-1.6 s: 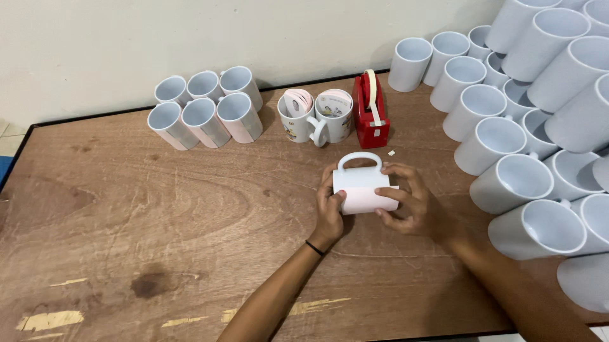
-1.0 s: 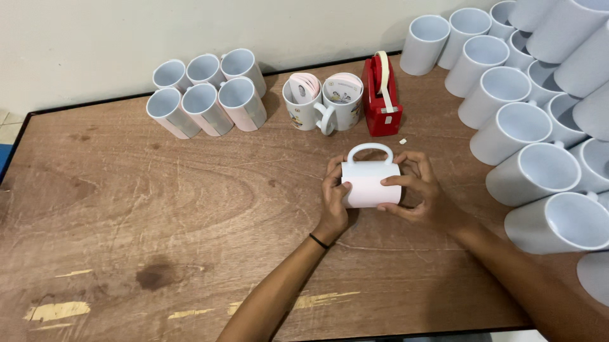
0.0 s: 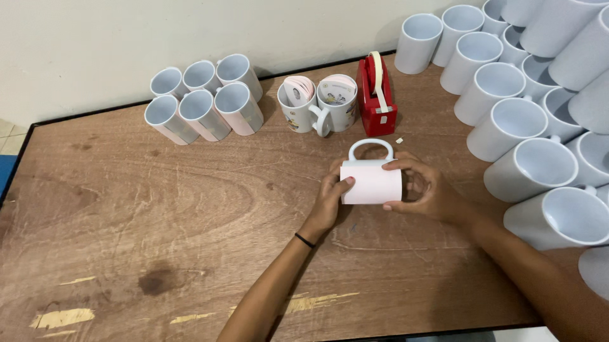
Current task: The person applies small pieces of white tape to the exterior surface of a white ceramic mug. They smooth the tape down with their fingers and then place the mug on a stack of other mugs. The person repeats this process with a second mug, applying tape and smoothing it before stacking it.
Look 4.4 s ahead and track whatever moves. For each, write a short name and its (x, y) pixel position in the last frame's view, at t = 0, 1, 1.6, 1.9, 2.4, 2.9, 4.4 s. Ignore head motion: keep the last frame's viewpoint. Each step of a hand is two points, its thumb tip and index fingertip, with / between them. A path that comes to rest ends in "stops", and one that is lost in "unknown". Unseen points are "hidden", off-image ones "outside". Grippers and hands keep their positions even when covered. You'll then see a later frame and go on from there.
white ceramic mug: (371, 181) (379, 178) (379, 179) (379, 179) (382, 181) (384, 180) (380, 184)
pale pink transfer paper: (371, 184) (380, 176) (380, 176) (379, 177) (384, 181) (385, 180) (381, 184)
left hand: (352, 180)/(361, 168) (369, 199)/(362, 156) (367, 196)/(362, 155) (367, 199)/(360, 156) (371, 205)/(364, 164) (371, 204)/(365, 165) (367, 210)/(362, 167)
right hand: (386, 209)/(385, 169) (395, 198)/(389, 155) (398, 198)/(391, 154) (398, 202)/(390, 156) (419, 162)/(395, 143) (416, 157)/(401, 142) (382, 105)/(382, 103)

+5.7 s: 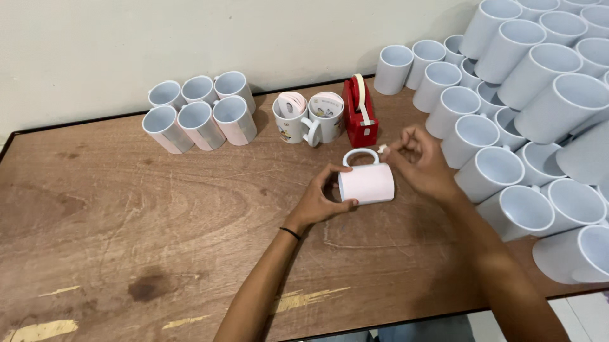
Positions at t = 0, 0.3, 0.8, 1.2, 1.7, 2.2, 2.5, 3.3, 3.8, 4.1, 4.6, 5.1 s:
pale pink transfer paper: (367, 183) (367, 182) (366, 182) (368, 181) (367, 181) (367, 181) (368, 182) (369, 186) (371, 191) (371, 196) (372, 200) (373, 202)
small piece of white tape: (383, 149) (372, 201) (368, 203) (369, 200) (370, 200) hidden hidden hidden hidden hidden hidden hidden
left hand: (356, 207)/(350, 171) (356, 205)/(350, 169) (356, 205)/(350, 169) (357, 205)/(352, 170) (357, 204)/(351, 169) (356, 205)/(350, 170) (357, 206)/(352, 171) (359, 208)/(355, 172) (360, 211)/(356, 175) (358, 182)/(351, 160) (355, 185)/(357, 168) (353, 189)/(358, 171)
right hand: (385, 150)/(402, 143) (375, 200)/(386, 207) (371, 199)/(382, 211) (369, 199)/(384, 215) (373, 200)/(394, 216) (369, 207)/(405, 170) (370, 201)/(405, 153) (388, 184)/(405, 153) (384, 169)/(380, 169) (385, 176)/(381, 175) (385, 184)/(380, 173) (385, 130)/(388, 124)

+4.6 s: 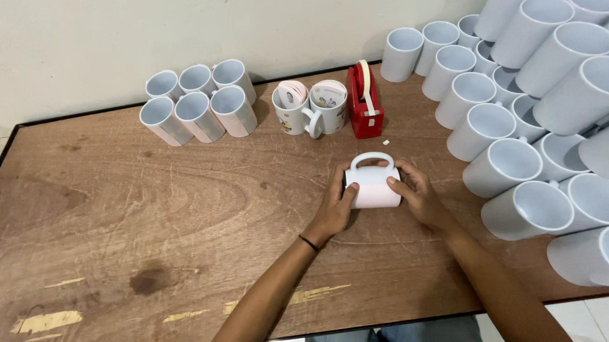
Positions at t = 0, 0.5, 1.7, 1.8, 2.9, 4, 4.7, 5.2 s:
right hand: (389, 179)/(384, 167) (390, 121)/(393, 114) (374, 118)/(387, 108) (374, 121)/(390, 105) (368, 184)/(368, 179) (369, 187)/(363, 182) (371, 190)/(379, 184) (368, 188)/(362, 155)

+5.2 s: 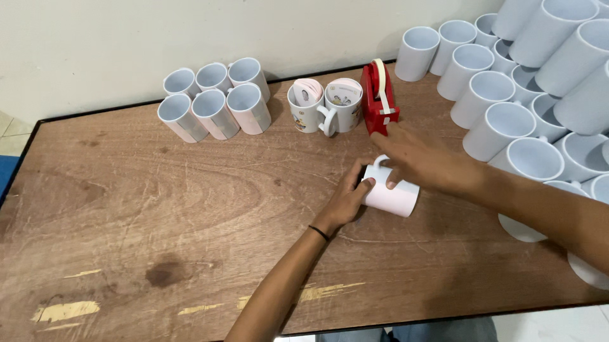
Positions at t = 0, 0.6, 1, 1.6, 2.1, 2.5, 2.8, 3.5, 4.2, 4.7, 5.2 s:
left hand: (373, 178)/(378, 161) (386, 191)/(380, 165) (388, 188)/(382, 163) (386, 188)/(381, 163) (385, 188)/(383, 162) (386, 188)/(382, 160) (387, 188)/(383, 160) (388, 191)/(384, 160) (388, 194)/(382, 164) (392, 205)/(372, 165) (394, 207)/(373, 169)
right hand: (385, 185)/(379, 151) (384, 181)/(394, 170) (384, 172)/(389, 170) (395, 192)/(389, 170) (390, 187)/(389, 170) (396, 188)/(391, 171) (395, 189)/(393, 171) (396, 188)/(397, 170) (399, 186)/(390, 170) (392, 197)/(386, 165) (396, 204)/(389, 168)

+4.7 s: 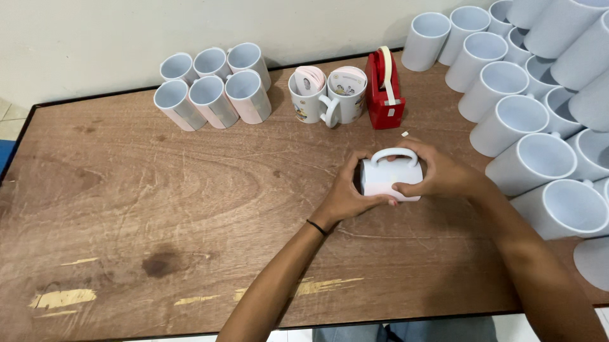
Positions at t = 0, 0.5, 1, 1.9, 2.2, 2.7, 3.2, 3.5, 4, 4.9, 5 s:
white ceramic mug: (391, 178) (393, 177) (393, 175) (384, 161) (395, 166) (378, 171) stops
pale pink transfer paper: (385, 190) (390, 191) (392, 188) (396, 170) (401, 166) (374, 172) (375, 174) stops
small piece of white tape: (393, 181) (395, 182) (396, 179) (387, 168) hidden hidden hidden hidden hidden hidden hidden
left hand: (395, 203)/(375, 160) (396, 205)/(375, 164) (397, 202)/(376, 162) (394, 188)/(365, 147) (367, 161)/(368, 151) (360, 161)/(357, 147) (365, 162)/(360, 147) (366, 163)/(361, 146) (368, 165)/(363, 146) (370, 166)/(363, 146) (365, 163)/(359, 147)
right hand: (394, 194)/(389, 160) (399, 201)/(392, 163) (395, 196)/(391, 155) (399, 172)/(408, 116) (401, 145)/(424, 118) (400, 159)/(394, 137) (401, 175)/(394, 145) (401, 185)/(396, 146) (402, 172)/(394, 145) (403, 168)/(398, 145) (407, 163)/(400, 143)

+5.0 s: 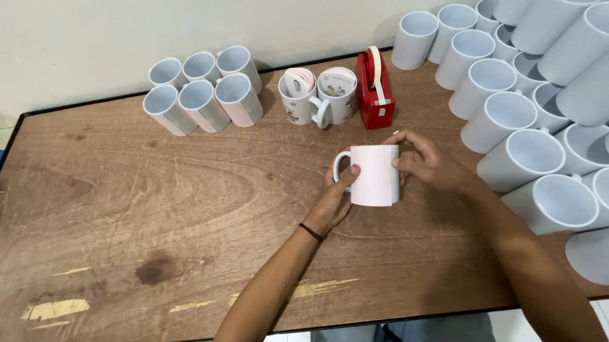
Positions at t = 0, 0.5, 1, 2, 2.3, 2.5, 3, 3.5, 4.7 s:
white ceramic mug: (374, 175) (391, 156) (381, 183) (367, 182) (365, 183) (366, 183) (364, 178) (358, 176) (377, 172)
pale pink transfer paper: (371, 176) (364, 145) hidden hidden hidden hidden hidden hidden hidden
pale pink transfer paper: hidden hidden hidden (336, 79) (352, 56) (371, 95) (368, 169) (358, 168) (376, 154)
left hand: (357, 164)/(351, 147) (335, 158)/(368, 170) (386, 212)/(370, 147) (361, 193)/(353, 154) (361, 192)/(346, 157) (360, 191)/(346, 153) (359, 193)/(341, 148) (347, 178)/(346, 153) (356, 153)/(359, 149)
right hand: (398, 163)/(391, 143) (411, 150)/(398, 113) (390, 155)/(397, 156) (351, 72)/(370, 90) (364, 59)/(366, 57) (384, 108)/(386, 114) (385, 183)/(366, 177) (374, 169)/(371, 151) (394, 153)/(388, 146)

